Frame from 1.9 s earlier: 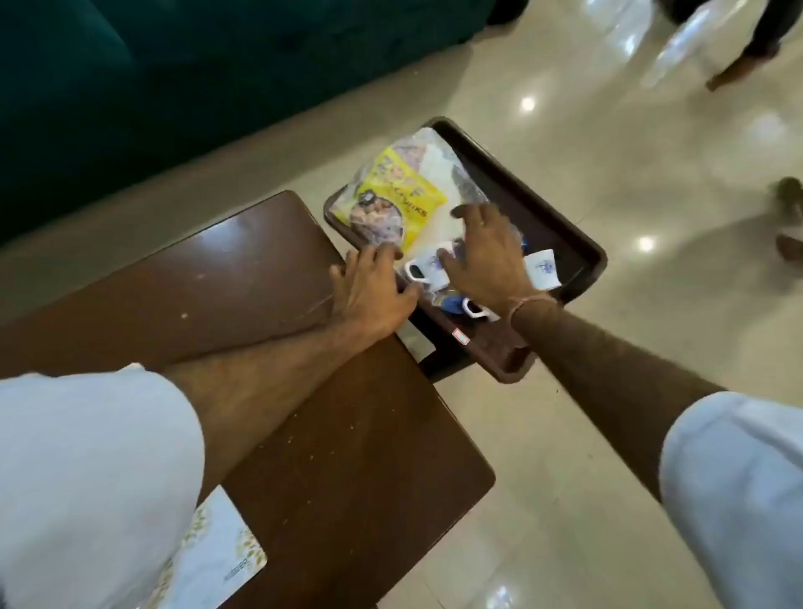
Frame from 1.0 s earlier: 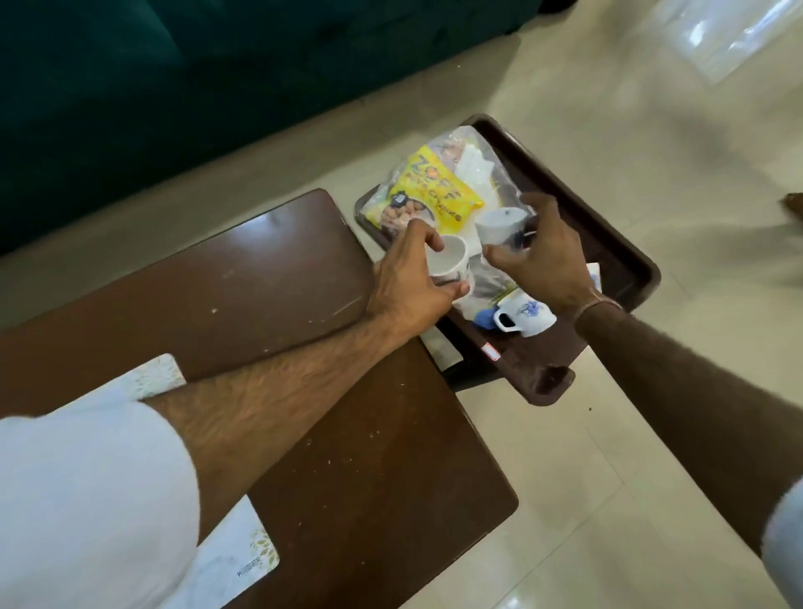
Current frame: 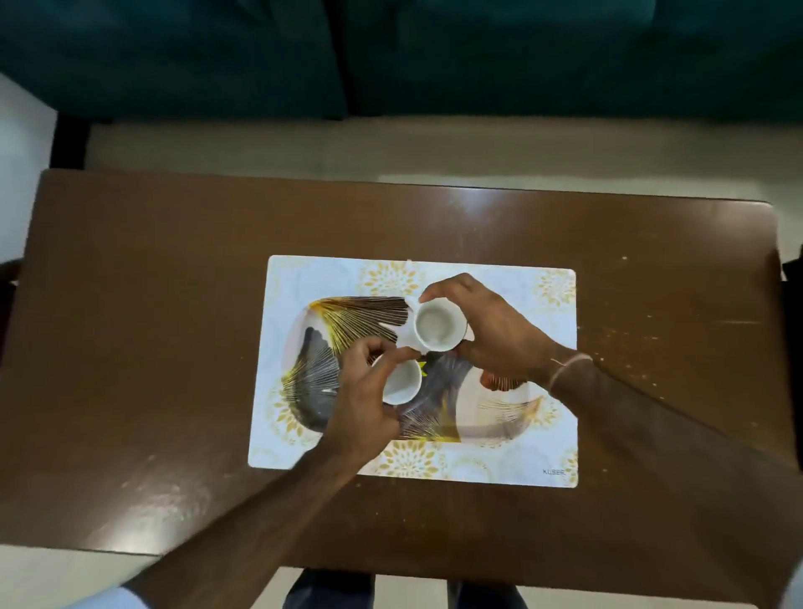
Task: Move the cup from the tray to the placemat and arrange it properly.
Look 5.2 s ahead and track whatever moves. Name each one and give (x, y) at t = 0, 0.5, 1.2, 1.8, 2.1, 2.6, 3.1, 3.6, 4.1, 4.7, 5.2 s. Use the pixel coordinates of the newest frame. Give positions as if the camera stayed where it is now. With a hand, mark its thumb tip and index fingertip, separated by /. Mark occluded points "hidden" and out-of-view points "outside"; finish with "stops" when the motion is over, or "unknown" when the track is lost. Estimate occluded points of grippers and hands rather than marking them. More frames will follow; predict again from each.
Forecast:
white cup with blue flowers: (400, 380) (384, 391) stops
white cup with blue flowers: (438, 325) (383, 340) (374, 337) stops
white cup with blue flowers: outside outside outside outside outside outside (692, 349) (461, 378) (450, 394) (452, 400) (452, 403)
white cup with blue flowers: outside outside outside outside outside outside (748, 326) (501, 320) (465, 332) (468, 340) (472, 340)
left hand: (399, 409)/(414, 354) (386, 418)/(369, 359) (482, 317)/(470, 270) outside outside outside (762, 380)/(715, 323) (505, 377)/(455, 361) (489, 408)/(434, 382) (448, 406)/(427, 386) (416, 359)/(420, 333)
right hand: (439, 345)/(423, 298) (405, 347)/(354, 324) (515, 304)/(526, 260) outside outside outside (792, 352)/outside (500, 356)/(527, 306) (483, 374)/(481, 318) (487, 374)/(495, 344) (492, 373)/(513, 342)

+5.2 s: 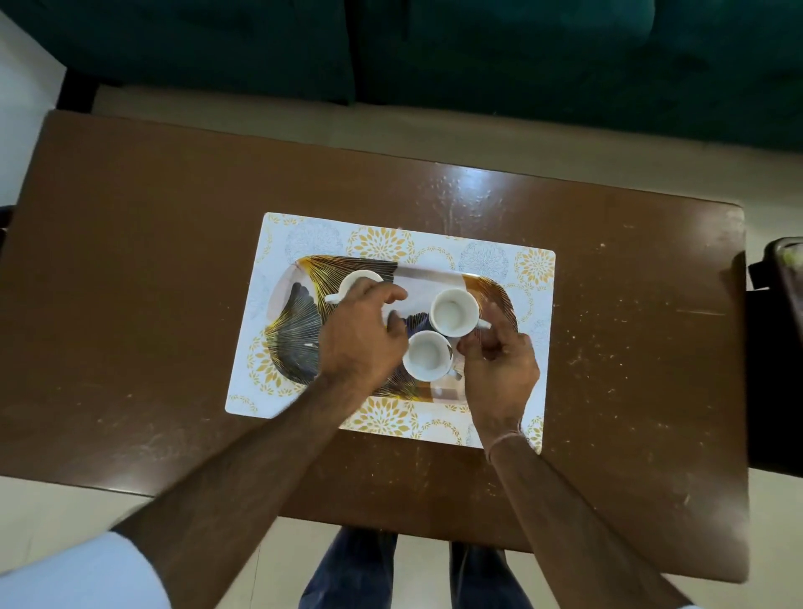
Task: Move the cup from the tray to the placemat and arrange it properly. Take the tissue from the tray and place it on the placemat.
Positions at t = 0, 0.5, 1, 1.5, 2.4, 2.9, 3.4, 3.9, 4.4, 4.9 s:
white cup with blue flowers: (359, 288) (367, 293) (376, 298) (361, 298) stops
white cup with blue flowers: (428, 355) (424, 351) (411, 353) stops
white cup with blue flowers: (454, 313) (449, 305) (420, 301) hidden hidden hidden hidden hidden hidden (420, 304)
left hand: (398, 311)/(403, 288) (368, 324)/(377, 304) (371, 335)/(381, 301) (449, 282)/(444, 259) outside outside outside outside outside outside
right hand: (469, 334)/(490, 307) (433, 334)/(440, 316) (414, 341)/(415, 316) (478, 288)/(491, 262) outside outside unknown

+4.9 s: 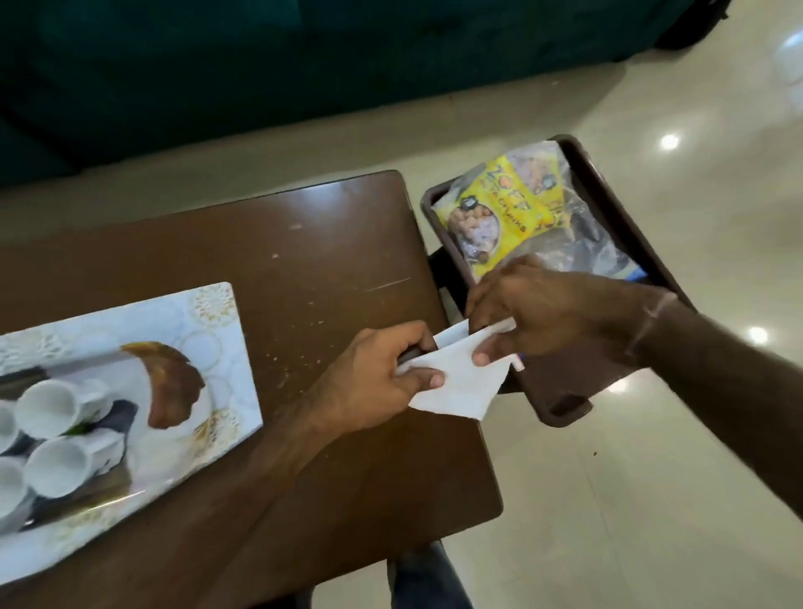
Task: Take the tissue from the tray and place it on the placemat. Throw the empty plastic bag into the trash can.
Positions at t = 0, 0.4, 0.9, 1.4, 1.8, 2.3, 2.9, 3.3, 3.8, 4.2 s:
folded white tissue: (460, 373) (318, 386) (206, 442) (197, 450) (201, 443) (176, 415) stops
clear zip bag with blue seal: (533, 220) (533, 220) (533, 220) (533, 220) (533, 220) (533, 220) (533, 220) (529, 235) (523, 241) (515, 258)
yellow Zoff soya chunks packet: (489, 216) (489, 216) (489, 216) (489, 216) (489, 216) (489, 216) (489, 216) (489, 216) (514, 208) (521, 276)
yellow Zoff soya chunks packet: (540, 182) (540, 182) (540, 182) (540, 182) (540, 182) (540, 182) (540, 182) (540, 182) (566, 179) (587, 239)
left hand: (445, 371)/(435, 361) (247, 401)/(245, 398) (118, 480)/(114, 497) (171, 503)/(140, 461) (184, 520)/(138, 466) (262, 412)/(243, 365) (538, 326)/(525, 289) (560, 303)/(556, 294) (537, 197)/(513, 175) (526, 224)/(500, 200)
right hand: (472, 358)/(483, 350) (293, 359)/(305, 325) (176, 400)/(196, 366) (162, 484)/(143, 455) (175, 458)/(174, 411) (283, 347)/(287, 316) (573, 302)/(579, 283) (583, 305)/(585, 291) (532, 205)/(582, 202) (579, 277)/(576, 261)

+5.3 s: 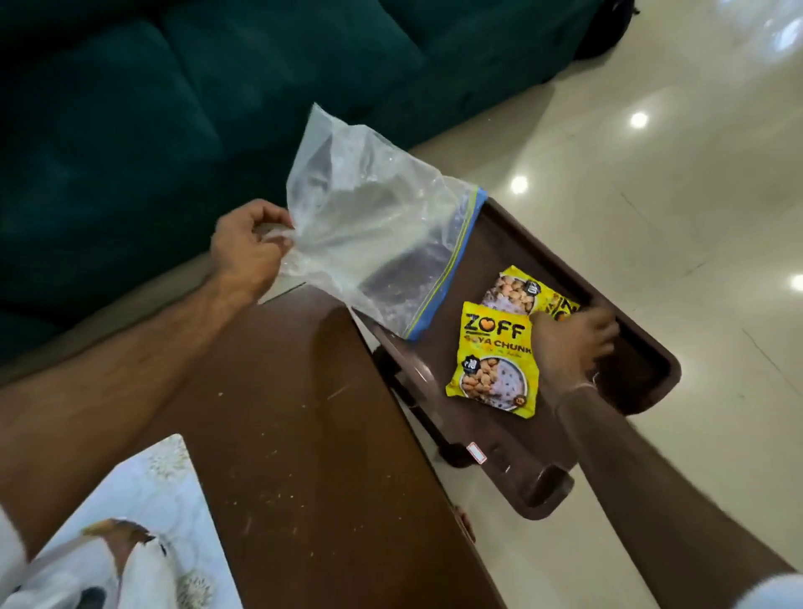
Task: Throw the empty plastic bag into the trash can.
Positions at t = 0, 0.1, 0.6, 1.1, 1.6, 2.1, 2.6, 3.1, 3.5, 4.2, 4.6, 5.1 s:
clear zip bag with blue seal: (376, 224) (372, 210) outside hidden hidden hidden hidden hidden hidden outside outside outside
left hand: (290, 237)/(294, 222) (273, 232)/(284, 216) unknown
right hand: (533, 316)/(578, 302) (490, 259)/(550, 214) outside unknown

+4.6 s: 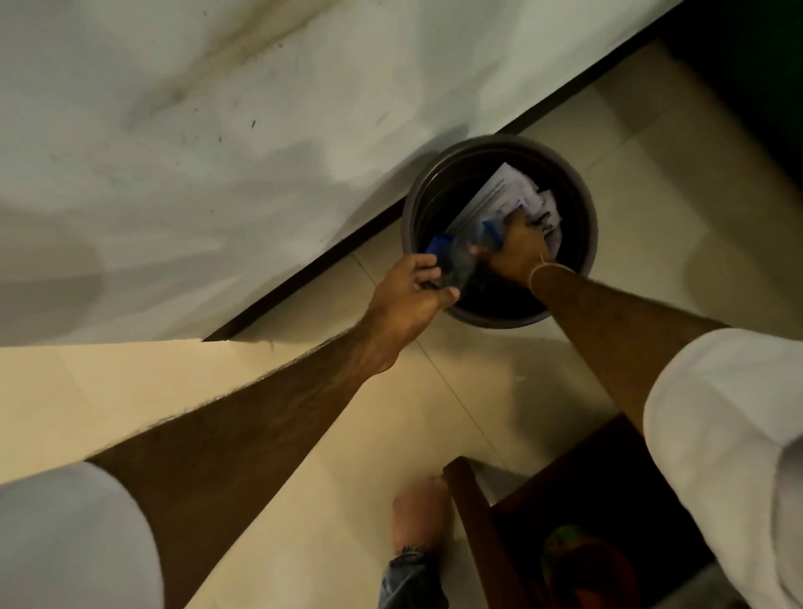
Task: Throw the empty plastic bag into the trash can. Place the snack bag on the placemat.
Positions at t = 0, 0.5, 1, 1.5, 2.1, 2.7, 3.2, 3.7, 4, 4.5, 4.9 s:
clear zip bag with blue seal: (467, 257) (716, 198) hidden hidden hidden hidden hidden hidden hidden hidden hidden
left hand: (455, 296)/(438, 261) outside unknown
right hand: (472, 250)/(510, 218) outside unknown

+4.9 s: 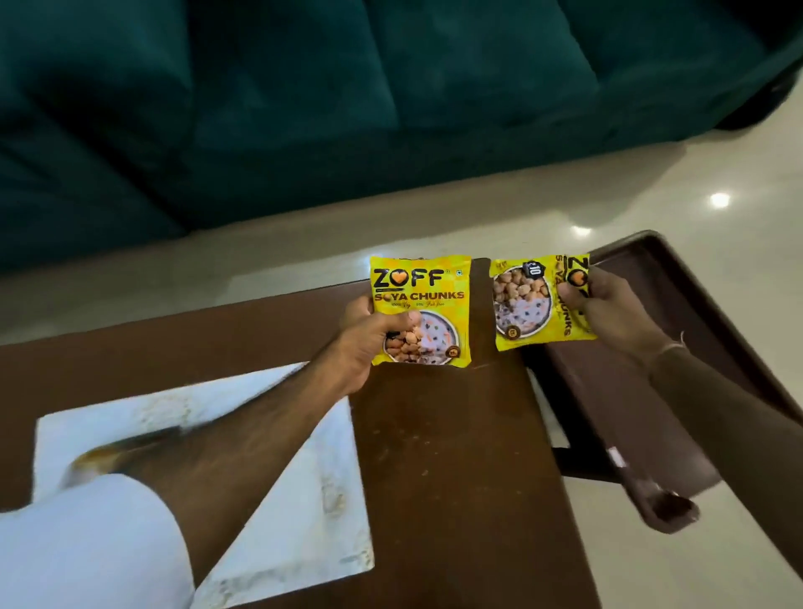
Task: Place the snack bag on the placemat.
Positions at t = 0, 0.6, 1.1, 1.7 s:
yellow Zoff soya chunks packet: (420, 311) (45, 467) (36, 554) (79, 533)
yellow Zoff soya chunks packet: (542, 300) (300, 467) (300, 492) (269, 491)
left hand: (420, 324)/(408, 309) (35, 475)/(13, 485) (12, 562)/(13, 555) (70, 541)/(11, 493)
right hand: (561, 292)/(550, 287) (281, 439)/(277, 405) (274, 468)/(272, 435) (250, 482)/(245, 440)

